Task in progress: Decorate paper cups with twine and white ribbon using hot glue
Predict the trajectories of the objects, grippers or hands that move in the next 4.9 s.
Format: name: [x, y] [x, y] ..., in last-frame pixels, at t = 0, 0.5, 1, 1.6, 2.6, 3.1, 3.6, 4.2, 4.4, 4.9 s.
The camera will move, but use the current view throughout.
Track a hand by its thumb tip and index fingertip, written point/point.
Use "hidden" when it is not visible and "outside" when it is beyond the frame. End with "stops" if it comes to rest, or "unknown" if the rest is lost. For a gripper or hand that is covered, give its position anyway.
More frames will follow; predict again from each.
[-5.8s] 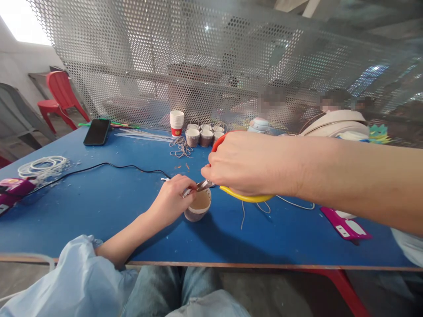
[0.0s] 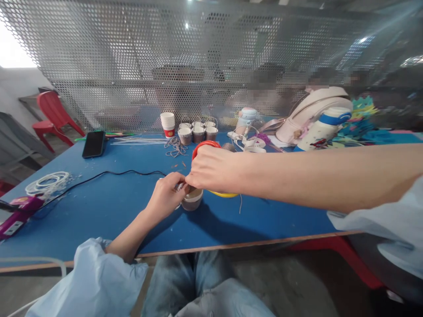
red and yellow scissors: [210, 172] [211, 174] [212, 176] [214, 180] [223, 186] [241, 217] [224, 215] [217, 210] [217, 210] [238, 183]
white ribbon strip: hidden hidden [178, 206] [178, 206] [177, 205] [177, 204] [175, 205] [178, 207] [177, 207] [163, 188]
left hand: [185, 185]/[186, 188] [186, 185]/[186, 188] [186, 185]/[187, 187] [186, 183]/[187, 185] [185, 182]/[185, 185] [183, 181]/[183, 182] [186, 177]/[179, 178] [190, 180]/[182, 182] [189, 181]/[182, 183] [168, 161]/[161, 162]

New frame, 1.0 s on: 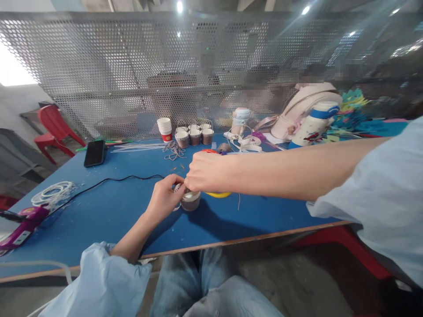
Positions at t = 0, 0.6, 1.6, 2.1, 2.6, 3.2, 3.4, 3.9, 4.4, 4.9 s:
red and yellow scissors: [208, 176] [210, 179] [219, 184] [236, 212] [221, 212] [214, 207] [214, 208] [232, 180] [221, 178] [225, 179]
white ribbon strip: [177, 206] [178, 206] [176, 205] [176, 205] [174, 206] [176, 207] [176, 207] [162, 190] [157, 158] [194, 169]
left hand: [183, 185]/[185, 188] [184, 184]/[185, 186] [182, 183]/[183, 186] [181, 182]/[181, 184] [183, 178]/[177, 180] [187, 181]/[180, 183] [186, 182]/[180, 184] [165, 164]/[159, 165] [155, 117]/[148, 119] [207, 145]/[201, 148]

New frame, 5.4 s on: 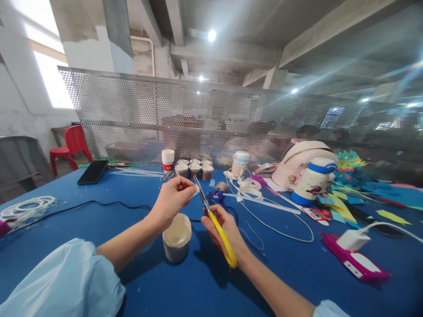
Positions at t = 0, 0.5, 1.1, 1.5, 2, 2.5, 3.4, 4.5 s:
red and yellow scissors: [215, 222] [216, 221] [211, 229] [212, 229] [211, 231] [210, 231] [209, 240] [203, 241]
white ribbon strip: [196, 188] [176, 206] [188, 198] [185, 208] [181, 209] [181, 208] [148, 152] [220, 148]
left hand: [199, 187]/[194, 189] [193, 182]/[186, 183] [199, 192]/[191, 191] [199, 194]/[191, 191] [197, 193]/[189, 190] [197, 192]/[188, 191] [148, 116]/[145, 115] [224, 123]/[220, 121]
right hand: [196, 218]/[205, 215] [200, 213]/[205, 211] [198, 226]/[204, 213] [198, 226]/[205, 218] [198, 227]/[203, 215] [197, 225]/[204, 222] [210, 241]/[204, 228] [201, 247]/[204, 234]

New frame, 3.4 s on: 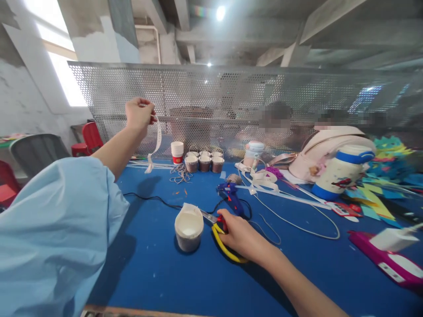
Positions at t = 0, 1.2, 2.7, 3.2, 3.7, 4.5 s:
red and yellow scissors: [221, 232] [220, 231] [217, 232] [219, 232] [222, 234] [293, 233]
white ribbon strip: [157, 144] [232, 139] hidden hidden hidden hidden
left hand: [155, 106]/[152, 105] [237, 109]/[232, 108] unknown
right hand: [222, 234]/[216, 220] [213, 240]/[216, 227] [214, 232]/[212, 216] [215, 233]/[212, 217] [221, 235]/[218, 221] [293, 233]/[292, 224]

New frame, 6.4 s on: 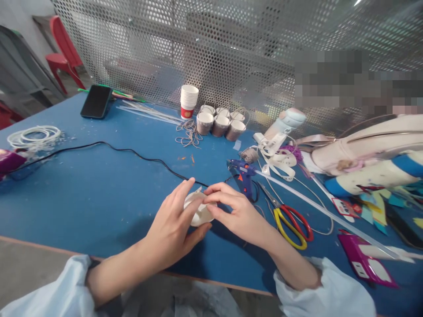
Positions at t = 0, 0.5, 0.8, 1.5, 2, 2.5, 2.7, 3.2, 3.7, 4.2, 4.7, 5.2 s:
twine-wrapped paper cup: [198, 210] [201, 209] [197, 209] [197, 213] [198, 211] [195, 190] [190, 182] [191, 185] [192, 186] [192, 188] [193, 191] [195, 192]
blue hot glue gun: [242, 175] [242, 175] [242, 175] [242, 175] [242, 171] [257, 179] [228, 198] [205, 197] [204, 198] [208, 197] [217, 203] [211, 202]
left hand: [205, 222]/[208, 199] [205, 224]/[206, 206] [206, 227]/[206, 206] [202, 202]/[204, 197] [202, 206]/[207, 200] [194, 186]/[197, 181] [189, 178]/[191, 172] [189, 181]/[192, 175] [192, 184]/[195, 175] [194, 186]/[197, 176] [192, 184]/[197, 178] [196, 183]/[194, 180]
right hand: [209, 205]/[201, 205] [246, 199]/[244, 203] [210, 204]/[201, 206] [212, 209]/[204, 202] [240, 181]/[243, 179] [245, 192]/[242, 183] [220, 204]/[221, 204] [209, 202]/[210, 204] [209, 200]/[209, 204] [213, 201]/[212, 204] [216, 206]/[218, 207] [214, 207]/[214, 211]

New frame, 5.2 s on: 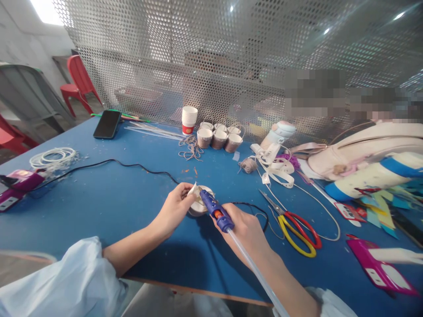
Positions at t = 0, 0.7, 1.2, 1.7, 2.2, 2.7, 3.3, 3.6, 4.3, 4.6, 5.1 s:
blue hot glue gun: [216, 210] [214, 212] [212, 213] [213, 214] [257, 194] [252, 196] [249, 196] stops
left hand: [201, 192]/[199, 190] [200, 196]/[200, 193] [200, 195]/[200, 192] [199, 196]/[199, 193] [204, 194]/[199, 184] [201, 189]/[200, 190] [200, 192]/[200, 183] [207, 189]/[205, 182] stops
right hand: [219, 215]/[220, 219] [225, 213]/[223, 220] [223, 214]/[220, 220] [222, 216]/[221, 224] [246, 197]/[242, 206] [243, 197]/[239, 207] [241, 198]/[236, 209] stops

